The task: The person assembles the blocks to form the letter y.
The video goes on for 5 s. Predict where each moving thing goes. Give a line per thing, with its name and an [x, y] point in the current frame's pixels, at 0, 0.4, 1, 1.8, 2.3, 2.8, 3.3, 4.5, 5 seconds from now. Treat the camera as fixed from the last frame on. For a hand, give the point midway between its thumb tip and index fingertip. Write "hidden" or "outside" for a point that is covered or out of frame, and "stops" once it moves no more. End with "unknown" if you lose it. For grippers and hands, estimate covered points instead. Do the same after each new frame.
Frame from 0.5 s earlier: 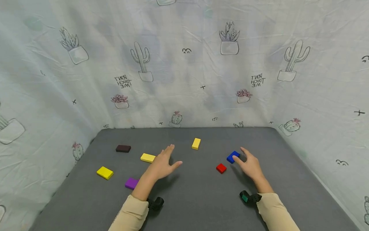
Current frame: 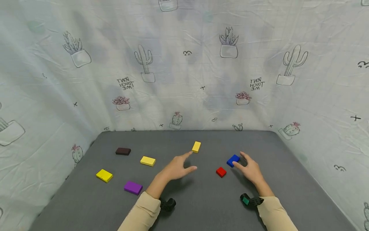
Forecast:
left hand: [193, 160] [204, 164] [217, 171] [221, 172] [221, 173] [223, 172] [223, 172] [221, 170] [219, 168]

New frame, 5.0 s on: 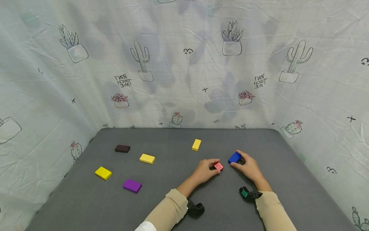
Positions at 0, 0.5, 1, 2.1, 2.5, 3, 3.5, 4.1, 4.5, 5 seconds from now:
small red square block: [219, 166] [218, 166] [218, 165] [199, 164] [194, 165] [191, 164] [190, 163] stops
blue rectangular block: [234, 158] [234, 158] [234, 157] [217, 157] [210, 157] [206, 156] [200, 155] [197, 155] [194, 154] [192, 154]
left hand: [220, 167] [219, 166] [219, 165] [199, 163] [194, 164] [192, 164] unknown
right hand: [233, 157] [233, 157] [233, 157] [215, 157] [208, 156] [203, 155] [197, 155] [195, 154] [193, 154] [191, 153]

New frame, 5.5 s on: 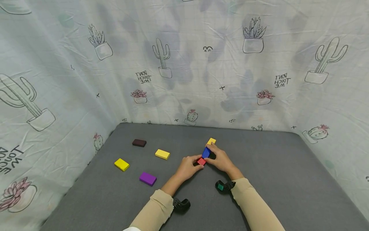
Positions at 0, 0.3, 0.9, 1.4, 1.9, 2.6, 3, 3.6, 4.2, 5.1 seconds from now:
left hand: [202, 161] [201, 161] [201, 161] [202, 160] [203, 160] [203, 159] [203, 159] [202, 157] [195, 154] [164, 146]

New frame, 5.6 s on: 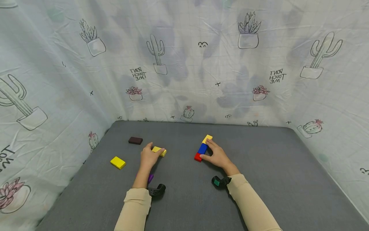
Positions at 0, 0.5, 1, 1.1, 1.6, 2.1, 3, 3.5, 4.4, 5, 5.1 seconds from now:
pale yellow rectangular block: [159, 151] [159, 151] [159, 150] [159, 150] [160, 151] [159, 150] [167, 149] [174, 151] [182, 151] [188, 151] [188, 151]
left hand: [155, 146] [155, 149] [156, 150] [157, 150] [157, 151] [157, 150] [164, 148] [171, 150] [181, 151] [186, 150] [187, 150]

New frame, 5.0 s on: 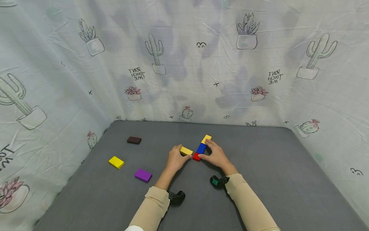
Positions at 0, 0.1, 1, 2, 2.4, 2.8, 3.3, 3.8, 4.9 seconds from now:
left hand: [185, 151] [185, 151] [187, 152] [187, 151] [187, 151] [184, 149] [175, 143] [154, 136] [132, 140]

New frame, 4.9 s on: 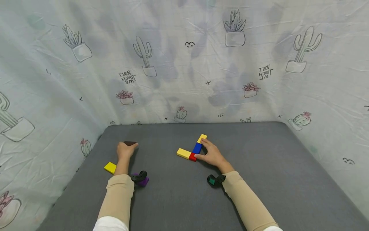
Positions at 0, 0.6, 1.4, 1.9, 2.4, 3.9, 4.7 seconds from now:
dark brown rectangular block: [130, 143] [129, 143] [129, 143] [128, 144] [133, 139] [166, 139] [171, 145]
left hand: [126, 145] [125, 145] [124, 145] [123, 145] [128, 139] [163, 139] [168, 145]

